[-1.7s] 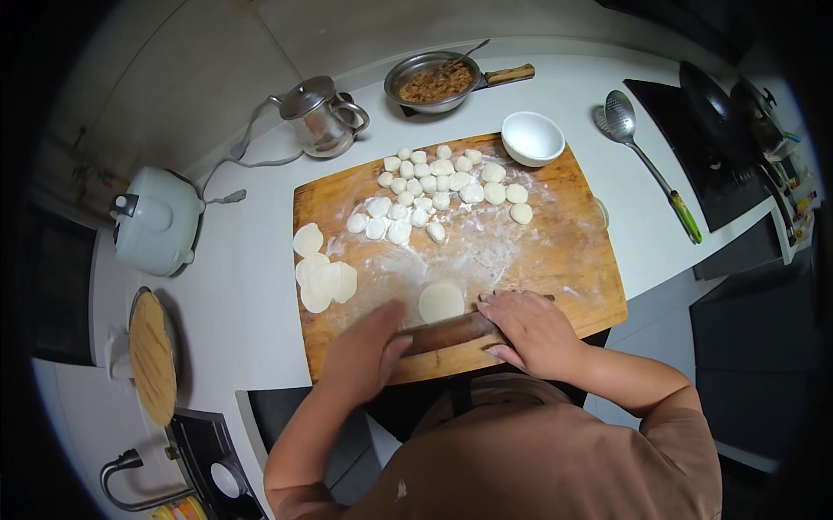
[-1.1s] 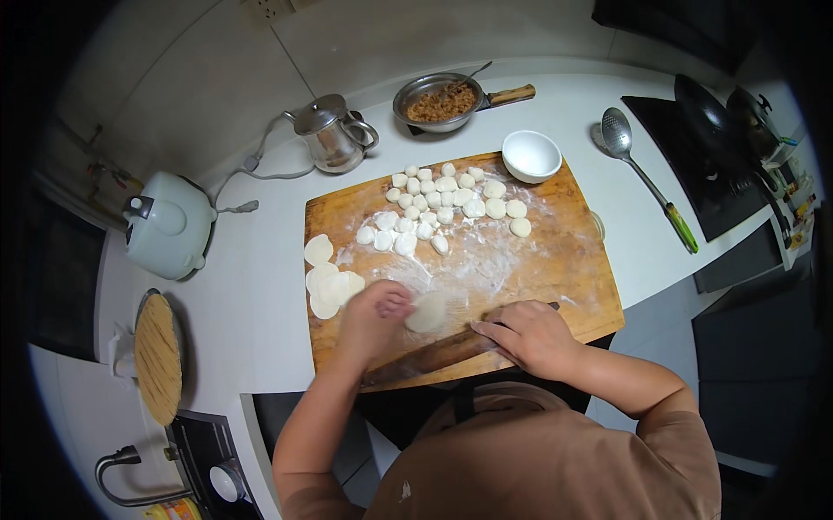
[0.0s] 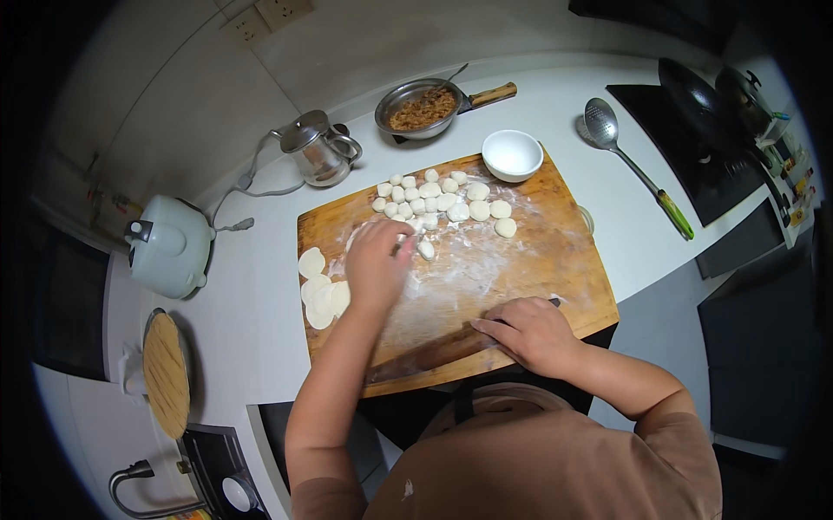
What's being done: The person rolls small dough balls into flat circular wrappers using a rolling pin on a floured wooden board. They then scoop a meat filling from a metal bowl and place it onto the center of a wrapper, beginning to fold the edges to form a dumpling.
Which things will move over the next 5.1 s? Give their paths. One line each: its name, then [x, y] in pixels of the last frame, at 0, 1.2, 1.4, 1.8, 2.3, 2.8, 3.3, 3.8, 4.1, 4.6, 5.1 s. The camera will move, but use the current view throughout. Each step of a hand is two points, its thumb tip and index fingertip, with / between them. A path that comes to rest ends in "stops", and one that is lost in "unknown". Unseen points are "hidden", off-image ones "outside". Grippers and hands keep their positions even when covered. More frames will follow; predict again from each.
wooden rolling pin: [458, 344] [465, 344] [463, 345] [473, 333] [473, 321] [463, 299] [454, 292] [470, 334] [475, 339] [440, 292] [431, 308]
white dough piece: [402, 242] [464, 271] [463, 271] [465, 287] [461, 301] [461, 301] [461, 301] [463, 299] [448, 312] [441, 316] [441, 316]
left hand: [415, 246]/[409, 237] [432, 284]/[443, 262] [443, 298]/[464, 272] [435, 318]/[459, 289] [427, 360]/[426, 312] [428, 337]/[413, 283] [413, 308]/[406, 268] [458, 291]/[458, 281] [418, 333]/[427, 315] [403, 317]/[378, 267] [401, 348]/[370, 302]
right hand: [499, 344]/[479, 322] [504, 340]/[483, 322] [503, 340]/[482, 323] [513, 332]/[494, 312] [516, 323]/[499, 294] [494, 303]/[489, 246] [480, 288]/[480, 232] [504, 335]/[486, 313] [510, 339]/[490, 317] [461, 273]/[456, 230] [448, 301]/[434, 253]

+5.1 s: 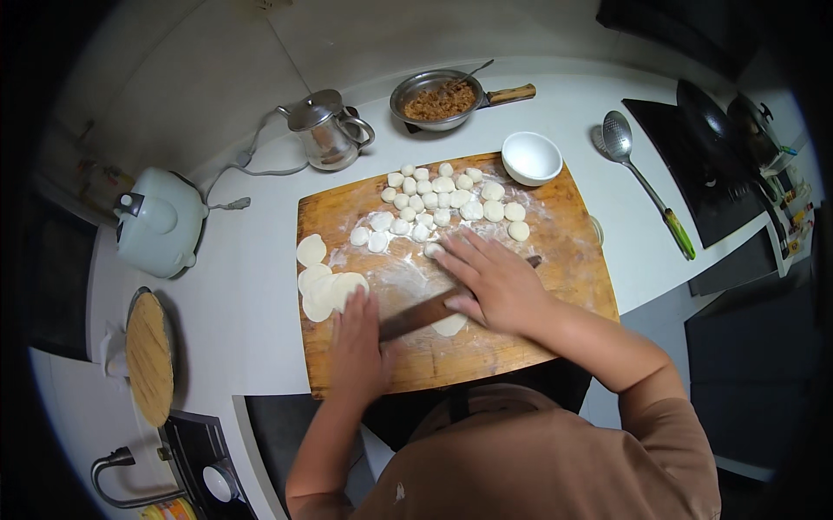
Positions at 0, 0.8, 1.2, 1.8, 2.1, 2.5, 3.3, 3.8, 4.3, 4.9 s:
wooden rolling pin: [436, 308] [457, 303] [468, 351] [441, 313] [448, 322] [455, 348] [466, 344] [479, 346] [488, 356] [492, 349]
white dough piece: [449, 322] [449, 322] [455, 318] [452, 333] [452, 333] [451, 324] [357, 295] [347, 294] stops
white dough piece: [432, 250] [432, 250] [432, 250] [432, 250] [432, 250] [432, 250] [432, 250] [452, 276] [451, 283] [450, 291]
left hand: [400, 347]/[371, 297] [410, 317]/[409, 268] [432, 337]/[441, 306] [402, 328]/[386, 281] [402, 322]/[393, 287] [448, 324]/[445, 306] [361, 281]/[362, 259] [451, 288]/[454, 268] [502, 304]/[523, 262] [445, 247]/[441, 207]
right hand: [454, 302]/[444, 252] [492, 314]/[502, 259] [503, 357]/[482, 333] [468, 308]/[463, 266] [473, 333]/[471, 280] [495, 351]/[475, 318] [510, 337]/[487, 316] [520, 341]/[496, 323] [524, 348]/[496, 338] [531, 339]/[506, 326]

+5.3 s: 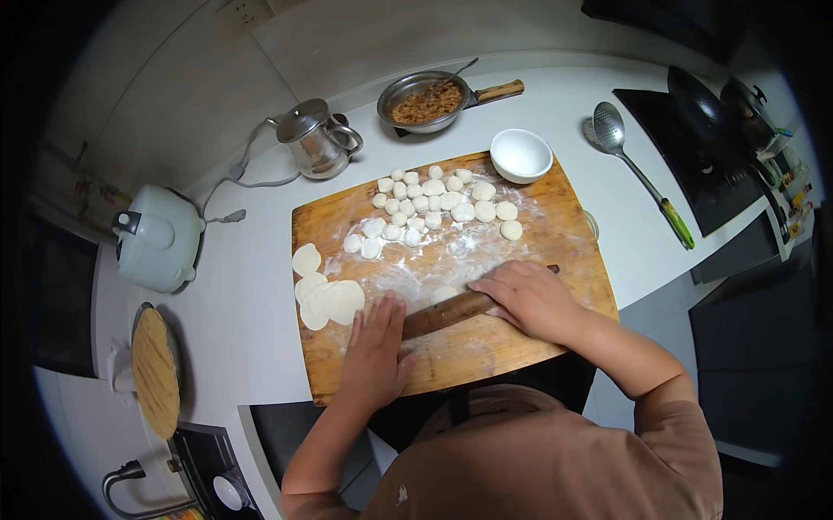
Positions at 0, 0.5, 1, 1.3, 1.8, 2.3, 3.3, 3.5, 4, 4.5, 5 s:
wooden rolling pin: [456, 309] [450, 303] [468, 334] [478, 345] [448, 291] [467, 339] [452, 341] [432, 320] [445, 321] [461, 342] [467, 335]
white dough piece: [444, 295] [444, 295] [445, 302] [449, 315] [447, 313] [450, 313] [427, 329] stops
left hand: [408, 351]/[397, 298] [406, 328]/[393, 281] [441, 297]/[439, 283] [412, 338]/[424, 318] [410, 324]/[387, 273] [434, 335]/[445, 306] [412, 380]/[386, 331] [397, 360]/[366, 314] [405, 361]/[384, 310] [424, 373]/[413, 325] [423, 374]/[408, 324]
right hand: [494, 312]/[478, 280] [476, 312]/[469, 257] [500, 337]/[481, 314] [511, 342]/[490, 322] [465, 279]/[458, 234] [495, 347]/[477, 318] [472, 352]/[452, 305] [443, 316]/[422, 269] [466, 324]/[452, 268] [498, 358]/[480, 316] [503, 335]/[482, 313]

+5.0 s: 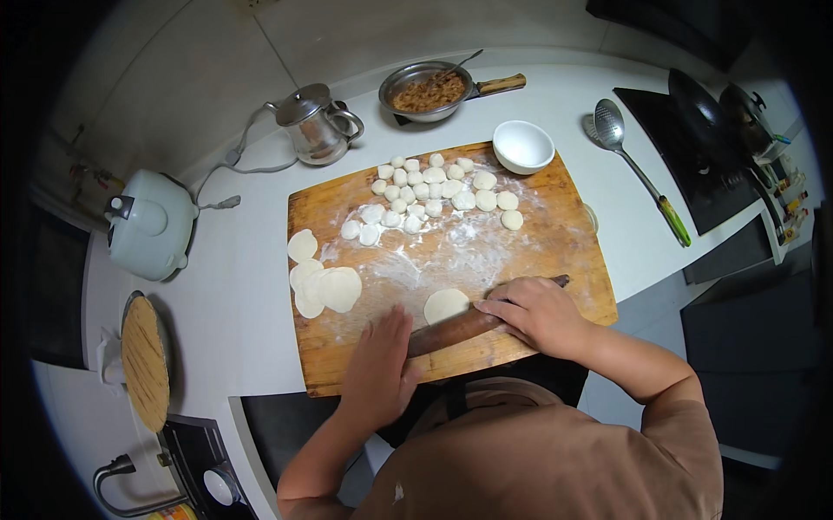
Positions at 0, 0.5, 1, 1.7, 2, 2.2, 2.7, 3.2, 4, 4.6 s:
wooden rolling pin: [466, 325] [450, 311] [438, 299] [465, 344] [468, 342] [467, 340] [475, 337] [477, 342] [481, 350] [478, 322]
white dough piece: [446, 308] [446, 308] [446, 308] [446, 315] [357, 319] [321, 310] stops
white dough piece: [370, 234] [370, 234] [370, 234] [370, 234] [370, 234] [370, 234] [374, 234] [430, 289] [423, 329] [490, 306]
left hand: [420, 365]/[406, 313] [400, 353]/[378, 302] [387, 342]/[368, 293] [440, 303]/[435, 294] [343, 295]/[341, 281] [309, 266]/[307, 253] [368, 242]/[360, 240] [413, 297]/[416, 255] [409, 361]/[417, 309] [431, 376]/[423, 316]
right hand: [503, 325]/[482, 302] [471, 320]/[458, 265] [459, 303]/[449, 245] [500, 347]/[479, 321] [501, 346]/[482, 320] [502, 344]/[484, 318] [510, 340]/[493, 316] [509, 342]/[491, 320] [511, 344]/[489, 329] [511, 328]/[495, 298]

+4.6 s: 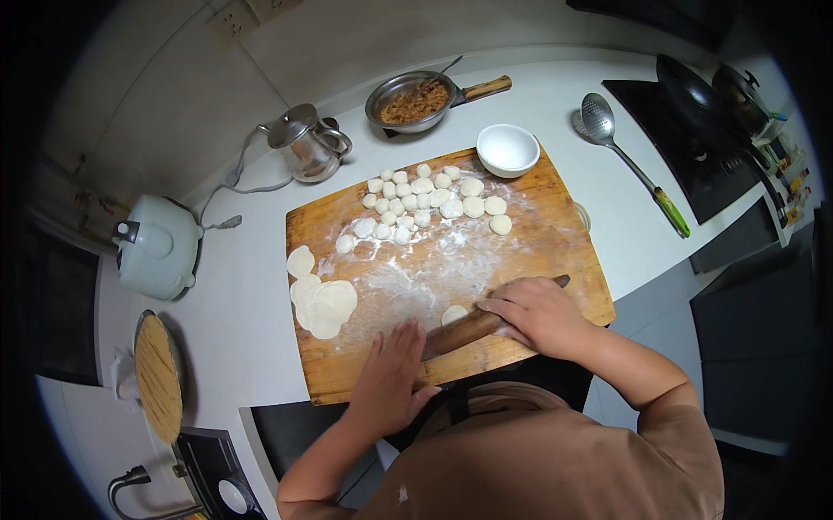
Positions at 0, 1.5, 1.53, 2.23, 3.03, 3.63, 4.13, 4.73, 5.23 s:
wooden rolling pin: [471, 328] [480, 332] [480, 329] [458, 299] [479, 314] [484, 350] [466, 333] [443, 326] [446, 314]
white dough piece: [454, 316] [454, 316] [454, 316] [454, 316] [454, 316] [464, 299] [429, 315] stops
left hand: [429, 382]/[417, 323] [434, 364]/[431, 323] [436, 367]/[432, 323] [409, 319]/[393, 266] [431, 314]/[432, 273] [460, 304]/[460, 294] [406, 376]/[399, 336] [408, 376]/[385, 325] [388, 321]/[385, 290]
right hand: [504, 332]/[486, 303] [511, 340]/[496, 307] [509, 338]/[496, 302] [469, 298]/[463, 246] [504, 339]/[506, 280] [515, 353]/[490, 335] [500, 330]/[474, 316] [472, 349]/[455, 296] [483, 330]/[476, 280]

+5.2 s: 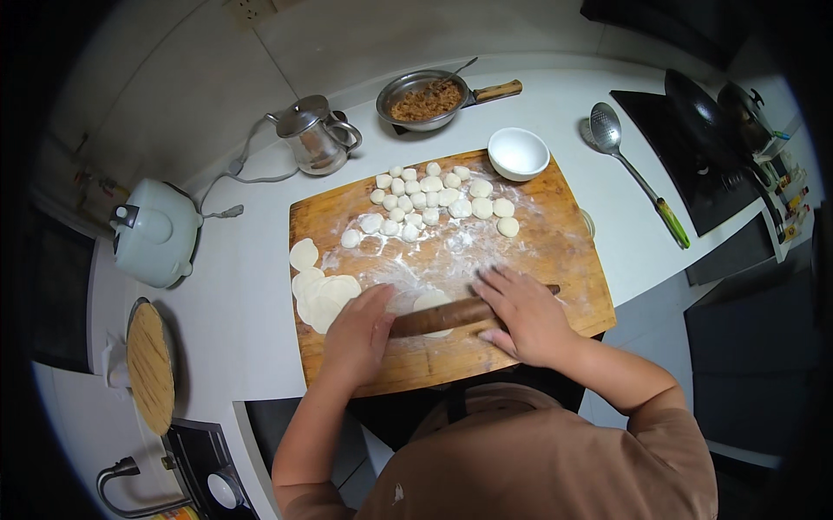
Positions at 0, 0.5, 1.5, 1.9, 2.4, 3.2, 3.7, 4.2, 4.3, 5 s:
wooden rolling pin: [450, 315] [463, 344] [472, 334] [475, 357] [481, 360] [473, 322] [457, 297] [450, 299] [461, 313] [476, 342]
white dough piece: [433, 312] [436, 315] [330, 300] stops
white dough piece: [350, 238] [350, 238] [349, 239] [458, 310] [457, 309] [454, 307] [454, 307] [454, 307] [454, 307] [433, 314]
left hand: [392, 319]/[389, 288] [423, 308]/[416, 300] [351, 245]/[341, 238] [457, 317]/[469, 290] [494, 320]/[520, 278] [419, 370]/[414, 313] [422, 343]/[397, 288] [409, 334]/[393, 290] [419, 338]/[409, 302] [419, 334]/[425, 313]
right hand: [486, 332]/[482, 282] [495, 354]/[479, 323] [511, 340]/[499, 314] [511, 351]/[490, 334] [515, 353]/[495, 340] [512, 325]/[497, 299] [478, 297]/[472, 239] [473, 296]/[466, 242] [492, 324]/[480, 273] [503, 343]/[486, 319]

